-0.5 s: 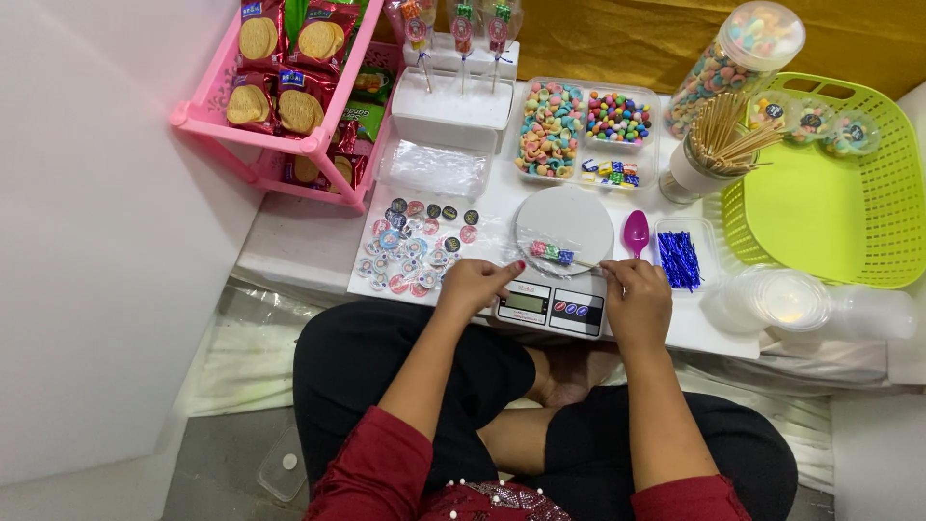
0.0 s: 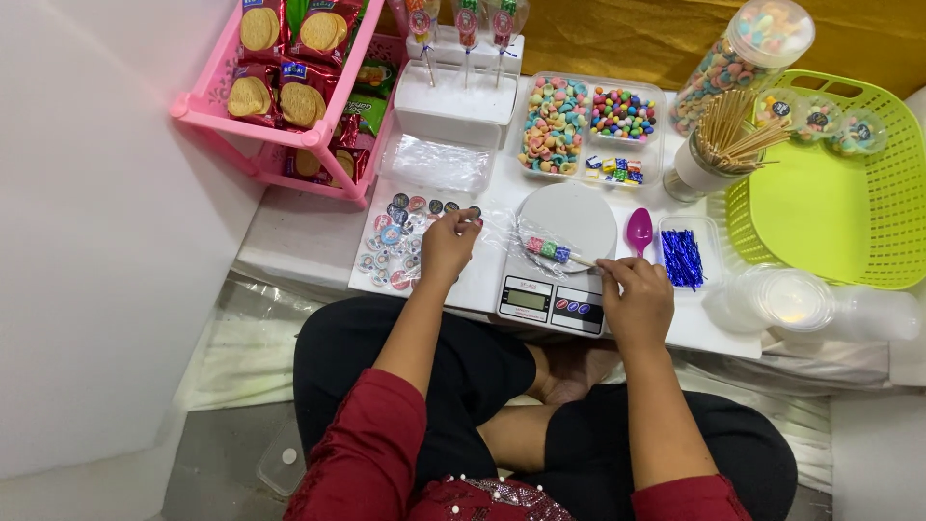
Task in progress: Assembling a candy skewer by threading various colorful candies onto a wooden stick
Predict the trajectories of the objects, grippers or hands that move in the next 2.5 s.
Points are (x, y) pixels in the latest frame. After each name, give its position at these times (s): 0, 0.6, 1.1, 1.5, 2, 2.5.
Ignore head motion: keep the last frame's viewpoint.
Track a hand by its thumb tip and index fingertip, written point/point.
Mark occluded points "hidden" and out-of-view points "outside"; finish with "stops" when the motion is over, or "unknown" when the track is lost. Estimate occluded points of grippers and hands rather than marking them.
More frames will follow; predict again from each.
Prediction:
left hand: (476, 225)/(473, 217) (488, 236)/(483, 231) (496, 245)/(494, 232) (498, 247)/(497, 234) (503, 242)/(499, 236) (506, 237)/(502, 235)

